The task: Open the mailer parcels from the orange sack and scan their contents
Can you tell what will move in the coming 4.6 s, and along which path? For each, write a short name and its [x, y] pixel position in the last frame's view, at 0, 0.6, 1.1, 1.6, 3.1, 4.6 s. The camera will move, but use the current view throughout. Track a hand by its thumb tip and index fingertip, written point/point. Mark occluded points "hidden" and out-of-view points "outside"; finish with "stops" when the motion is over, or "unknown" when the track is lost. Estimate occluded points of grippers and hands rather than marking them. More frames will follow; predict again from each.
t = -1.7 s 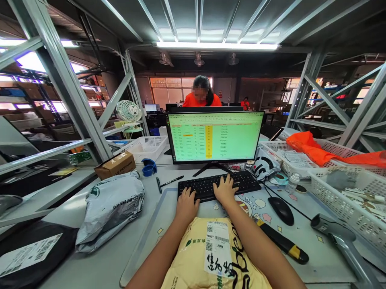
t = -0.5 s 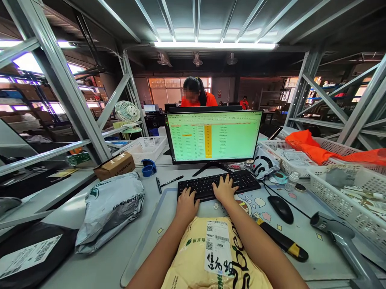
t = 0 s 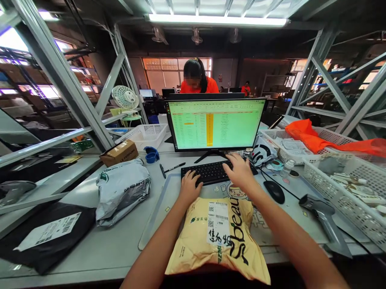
yellow mailer parcel: [216, 233] [219, 231] [209, 222] [213, 224] [208, 222] [220, 238]
black and yellow utility knife: [270, 215] [269, 214] [274, 213] [253, 285] [280, 228] [281, 227]
left hand: [201, 183]/[200, 178] [215, 204]/[207, 205] [189, 262]/[186, 230] [200, 270]/[196, 249] [200, 248]/[199, 254] outside/[211, 282]
right hand: [228, 165]/[229, 158] [281, 226]/[281, 216] [279, 224]/[281, 210] outside/[256, 286] [280, 233]/[280, 224] [282, 232]/[284, 222]

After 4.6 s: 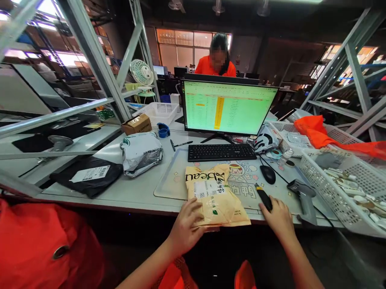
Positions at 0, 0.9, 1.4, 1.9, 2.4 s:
yellow mailer parcel: [214, 197] [213, 195] [204, 198] [206, 189] [204, 191]
black and yellow utility knife: [264, 198] [216, 232] [273, 205] [256, 205] hidden
left hand: [204, 222]/[204, 218] [198, 225]/[193, 203] [185, 218]/[185, 222] [197, 211]/[197, 225] [192, 217]/[192, 233]
right hand: [264, 201]/[268, 196] [227, 233]/[216, 229] [276, 213]/[275, 205] [199, 215]/[202, 206] [208, 192]/[212, 195]

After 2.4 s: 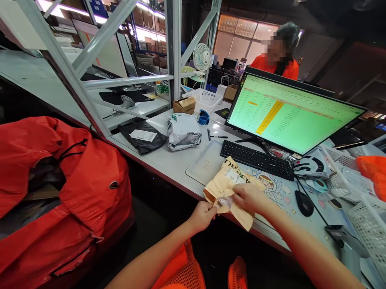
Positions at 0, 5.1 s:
gray barcode scanner: [349, 249] [279, 251]
left hand: [217, 207]/[212, 221] [209, 161]/[225, 164]
right hand: [238, 192]/[242, 197] [276, 270]/[268, 242]

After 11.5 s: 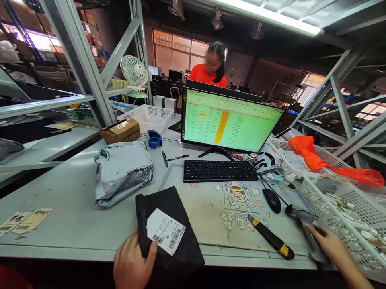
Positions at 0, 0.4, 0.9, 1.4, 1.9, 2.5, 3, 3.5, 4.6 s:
black and yellow utility knife: [270, 237] [270, 237] [270, 237] [267, 233] [267, 233] [269, 234] [244, 251] [229, 243] [274, 224]
black mailer parcel: [167, 233] [168, 232] [169, 236] [182, 242] [182, 257] [185, 231] [205, 220] [209, 224] [196, 235]
left hand: [152, 241]/[149, 234] [152, 241]/[147, 234] [149, 240]/[150, 231] [178, 232]/[177, 222] outside/[154, 281] [157, 223]/[161, 221] [198, 218]/[197, 219] [195, 241]/[197, 240] [168, 244]/[165, 259]
right hand: [304, 224]/[312, 227] [248, 181]/[252, 177] [246, 194]/[247, 189] [266, 238]/[268, 229] [268, 240]/[269, 231] [270, 241]/[270, 228] [245, 256]/[237, 235] [230, 249]/[224, 226] [246, 220]/[244, 211]

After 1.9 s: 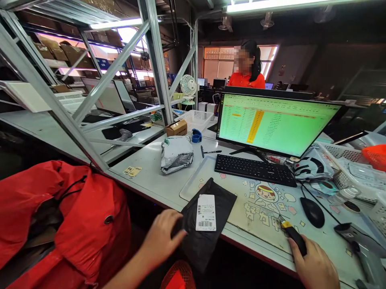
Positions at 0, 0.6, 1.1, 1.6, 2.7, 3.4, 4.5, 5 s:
black and yellow utility knife: [294, 237] [297, 237] [255, 224] [241, 212] [301, 225] [295, 221] stops
black mailer parcel: [206, 217] [210, 195] [226, 194] [229, 198] [218, 202] [215, 202] [204, 203] [203, 208]
yellow packet with black print: hidden hidden hidden hidden hidden hidden [197, 199] [202, 208]
left hand: [188, 235]/[187, 222] [193, 177]/[195, 181] [219, 186]/[219, 190] [216, 200]/[217, 203] [198, 196]/[195, 203] [213, 207]/[207, 213] [198, 192]/[189, 200] [201, 199]/[201, 205]
right hand: [293, 242]/[298, 237] [295, 243]/[300, 234] [256, 230]/[253, 214] [243, 219]/[241, 203] [269, 213]/[268, 206] [217, 209]/[211, 209] [221, 220]/[215, 218] [211, 228]/[211, 230]

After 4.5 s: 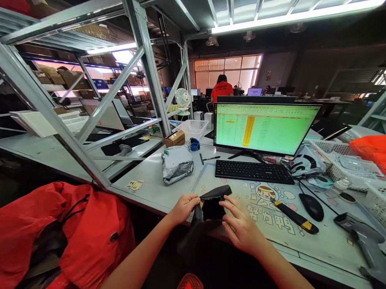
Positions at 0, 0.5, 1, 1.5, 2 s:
black mailer parcel: [208, 209] [207, 213] [221, 233] [246, 250] [206, 252]
yellow packet with black print: [201, 205] [207, 213] [228, 240] [274, 248] [254, 268]
left hand: [201, 198]/[193, 207] [204, 205]/[205, 210] [226, 229]/[224, 240] [225, 240]/[223, 229] [183, 236]/[183, 254]
right hand: [225, 223]/[220, 221] [216, 232]/[217, 234] [220, 233]/[228, 247] [267, 237]/[263, 242] [255, 255]/[267, 265]

